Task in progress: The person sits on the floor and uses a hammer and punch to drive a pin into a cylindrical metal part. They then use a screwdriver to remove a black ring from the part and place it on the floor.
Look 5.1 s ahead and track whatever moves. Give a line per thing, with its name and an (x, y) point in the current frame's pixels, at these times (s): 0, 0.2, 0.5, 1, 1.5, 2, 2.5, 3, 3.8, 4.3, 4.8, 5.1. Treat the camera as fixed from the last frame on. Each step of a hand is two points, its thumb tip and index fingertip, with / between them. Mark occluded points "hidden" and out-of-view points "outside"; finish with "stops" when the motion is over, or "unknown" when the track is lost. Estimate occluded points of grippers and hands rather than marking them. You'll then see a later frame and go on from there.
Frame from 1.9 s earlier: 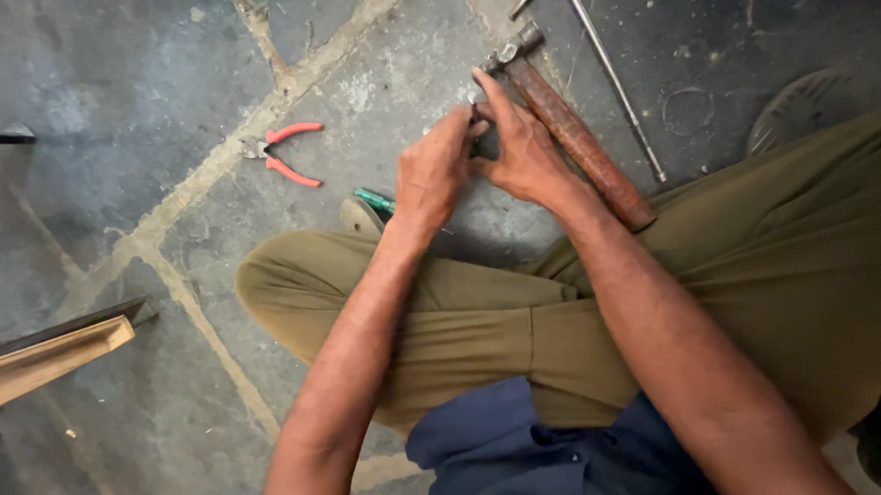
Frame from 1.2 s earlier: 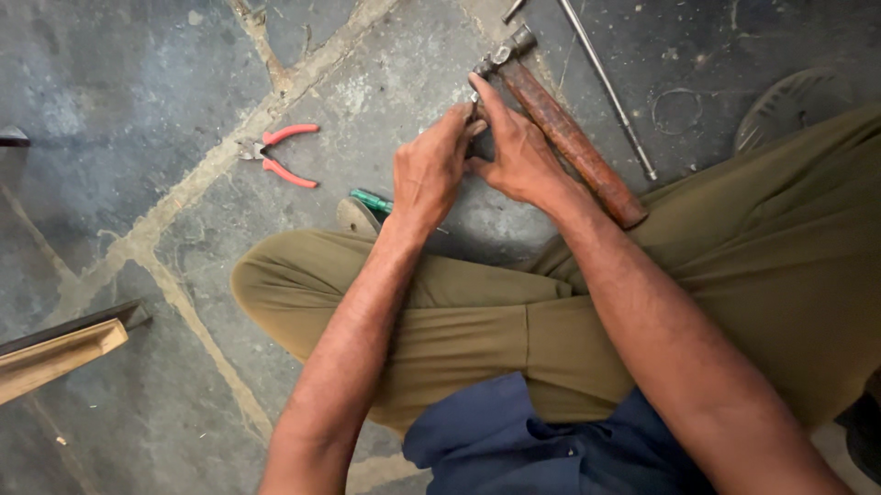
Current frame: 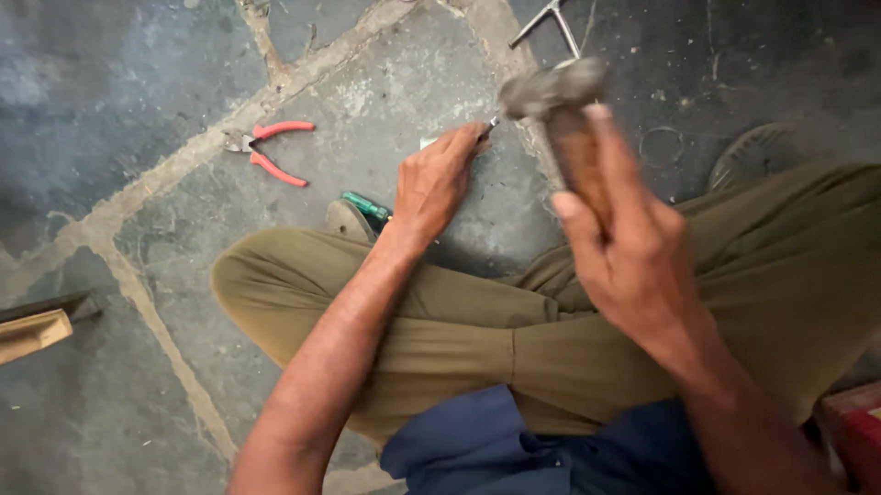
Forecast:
ball-peen hammer with wooden handle: (581, 162) (564, 167) (597, 153) (576, 172) (561, 181) (574, 174) (581, 169) (573, 174) (546, 179) (580, 169) (557, 183) (571, 192)
thin steel punch: (485, 131) (484, 133) (468, 127) (472, 137) (476, 143) (468, 134) (465, 139) (470, 143) (472, 146) (452, 135) (469, 145) (470, 144)
left hand: (470, 151)/(480, 131) (463, 155)/(477, 134) (470, 145)/(467, 130) (463, 155)/(470, 133) (457, 163)/(475, 134) (458, 154)/(467, 133) (459, 158)/(464, 140) (456, 163)/(468, 140) (457, 159)/(471, 141) (461, 149)/(458, 142) (456, 164)/(466, 141) (456, 164)/(468, 142)
right hand: (561, 196)/(599, 115) (550, 195)/(582, 114) (574, 177)/(621, 106) (555, 196)/(593, 121) (542, 207)/(579, 129) (550, 199)/(593, 122) (558, 195)/(604, 117) (554, 202)/(598, 125) (536, 204)/(568, 127) (559, 193)/(601, 121) (538, 209)/(572, 138) (555, 221)/(600, 142)

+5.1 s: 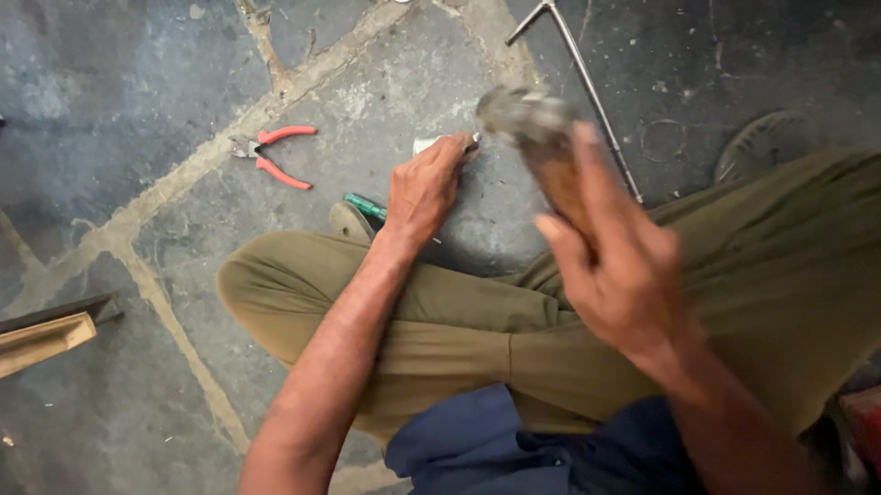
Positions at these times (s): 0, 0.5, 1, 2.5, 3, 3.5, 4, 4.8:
ball-peen hammer with wooden handle: (563, 190) (593, 155) (561, 172) (546, 176) (555, 173) (596, 172) (559, 158) (560, 165)
thin steel punch: (471, 143) (436, 123) (458, 138) (470, 134) (473, 137) (473, 138) (435, 124) (462, 141)
left hand: (458, 163)/(468, 140) (449, 140)/(448, 133) (457, 152)/(458, 135) (468, 153)/(464, 134) (461, 153)/(469, 136) (470, 152)/(469, 136) (451, 139)/(447, 135) (467, 155)/(460, 142)
right hand: (550, 219)/(591, 138) (571, 184)/(619, 119) (544, 201)/(580, 126) (532, 206)/(564, 132) (535, 200)/(570, 120) (574, 201)/(631, 116) (545, 193)/(575, 123) (543, 187)/(574, 117)

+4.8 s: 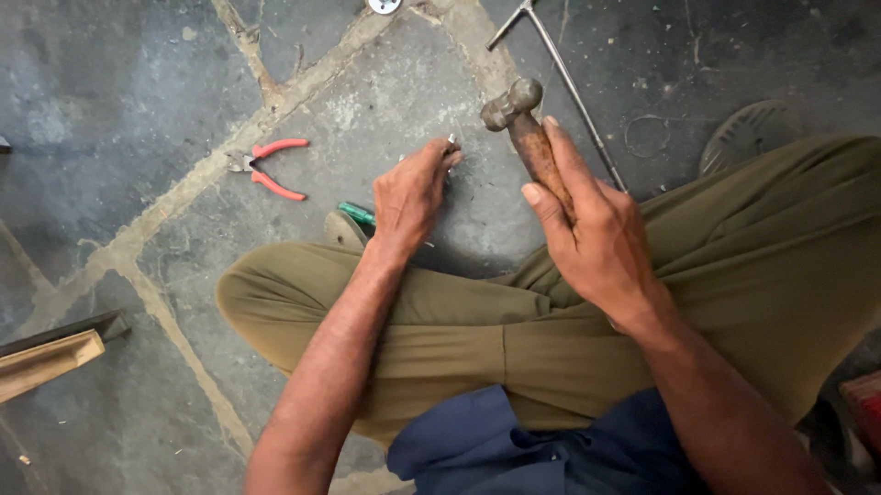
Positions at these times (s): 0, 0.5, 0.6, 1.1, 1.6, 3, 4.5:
ball-peen hammer with wooden handle: (542, 165) (540, 165) (537, 165) (532, 180) (568, 152) (500, 178) (501, 194)
thin steel punch: (450, 146) (453, 151) (452, 152) (457, 155) (435, 146) (439, 164) (440, 178)
left hand: (456, 160)/(449, 147) (454, 163)/(449, 148) (451, 164)/(449, 148) (446, 173)/(452, 152) (439, 161)/(437, 156) (432, 175)/(436, 160) (435, 188)/(434, 178)
right hand: (528, 188)/(553, 118) (527, 191)/(553, 121) (525, 193)/(551, 119) (518, 201)/(544, 120) (549, 183)/(590, 113) (497, 211)/(513, 134) (503, 228)/(518, 155)

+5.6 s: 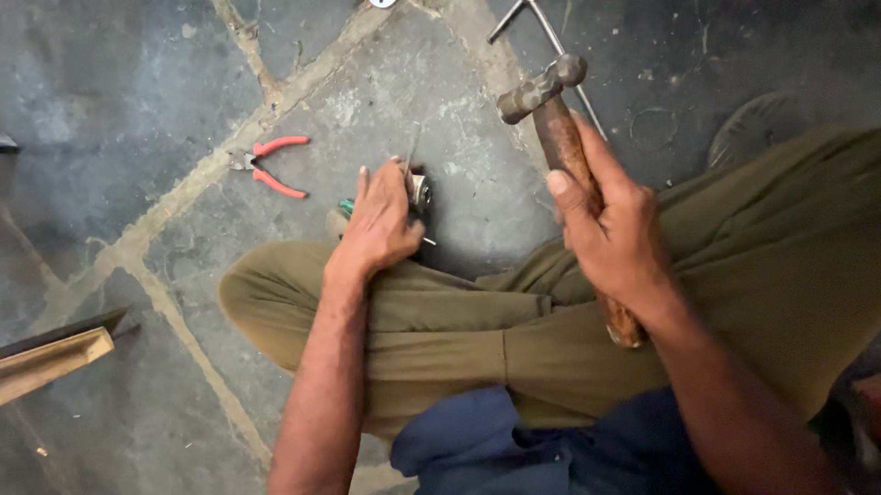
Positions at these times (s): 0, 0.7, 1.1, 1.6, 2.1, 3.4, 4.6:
ball-peen hammer with wooden handle: (567, 157) (565, 156) (569, 152) (565, 153) (562, 155) (541, 166) (565, 154)
thin steel punch: (410, 157) (417, 92) (426, 118) (445, 133) (446, 130) (463, 137) (424, 154)
cylindrical metal part: (417, 190) (462, 159) stops
left hand: (414, 216)/(405, 170) (415, 117)/(436, 110) (442, 133)/(442, 124) (454, 143)/(443, 131) (458, 141)/(443, 134) (464, 148)/(461, 138) (443, 156)/(431, 152)
right hand: (554, 178)/(573, 115) (550, 175)/(573, 110) (555, 171)/(578, 109) (553, 172)/(576, 109) (550, 174)/(573, 112) (533, 197)/(560, 121) (550, 182)/(583, 111)

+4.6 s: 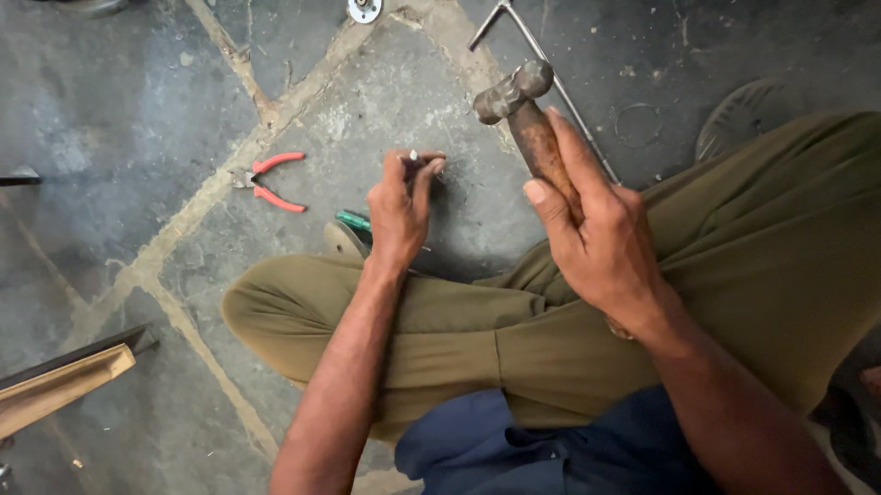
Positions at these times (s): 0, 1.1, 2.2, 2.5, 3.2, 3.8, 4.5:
ball-peen hammer with wooden handle: (544, 157) (559, 153) (612, 227) (502, 186) (557, 154) stops
thin steel punch: (414, 162) (400, 155) (440, 161) (436, 159) (411, 136) (383, 127) (397, 136)
cylindrical metal part: (431, 176) (431, 176) (431, 176) (431, 176) (412, 168) (417, 174) (417, 174)
left hand: (433, 164)/(422, 160) (419, 154)/(414, 153) (446, 168)/(437, 163) (438, 167)/(432, 162) (420, 182)/(405, 149) (382, 142)/(400, 150) (416, 143)/(417, 135)
right hand: (531, 185)/(559, 114) (547, 181)/(579, 106) (570, 231)/(591, 160) (501, 210)/(515, 137) (543, 179)/(569, 107) stops

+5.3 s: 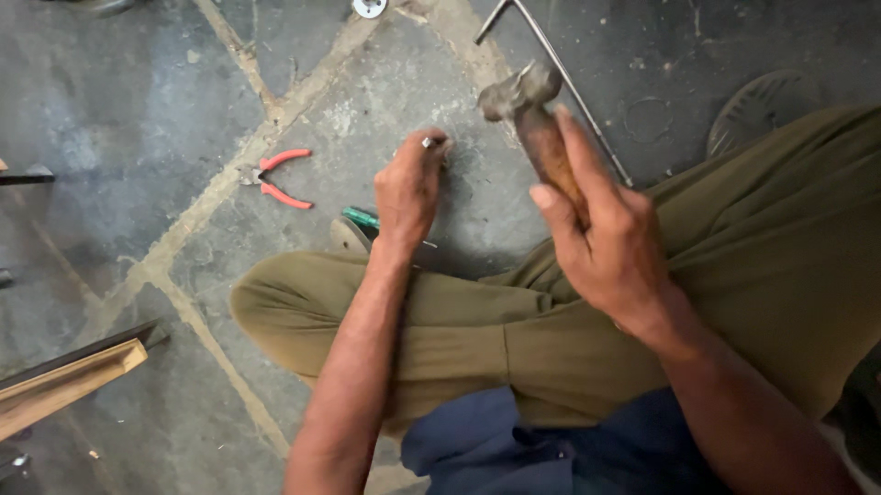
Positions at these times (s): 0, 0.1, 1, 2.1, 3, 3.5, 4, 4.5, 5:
ball-peen hammer with wooden handle: (549, 159) (536, 172) (546, 150) (525, 168) (522, 176) (536, 155) (550, 152) (564, 148) (589, 140)
thin steel punch: (431, 144) (432, 140) (421, 133) (434, 154) (442, 153) (429, 155) (333, 162) (370, 155) hidden
cylindrical metal part: (435, 162) (435, 162) (435, 162) (435, 162) (435, 162) (435, 162) (435, 162) (435, 162) (397, 178)
left hand: (440, 147)/(437, 134) (443, 144)/(439, 130) (432, 146)/(431, 136) (445, 168)/(437, 156) (442, 172)/(440, 154) (436, 172)/(433, 161) (359, 162)/(364, 163) (370, 177)/(363, 182) (448, 182)/(425, 135)
right hand: (535, 184)/(566, 108) (526, 200)/(555, 116) (532, 173)/(560, 98) (515, 197)/(538, 120) (519, 208)/(541, 128) (528, 190)/(553, 113) (542, 176)/(563, 109) (550, 160)/(564, 98) (568, 142)/(568, 104)

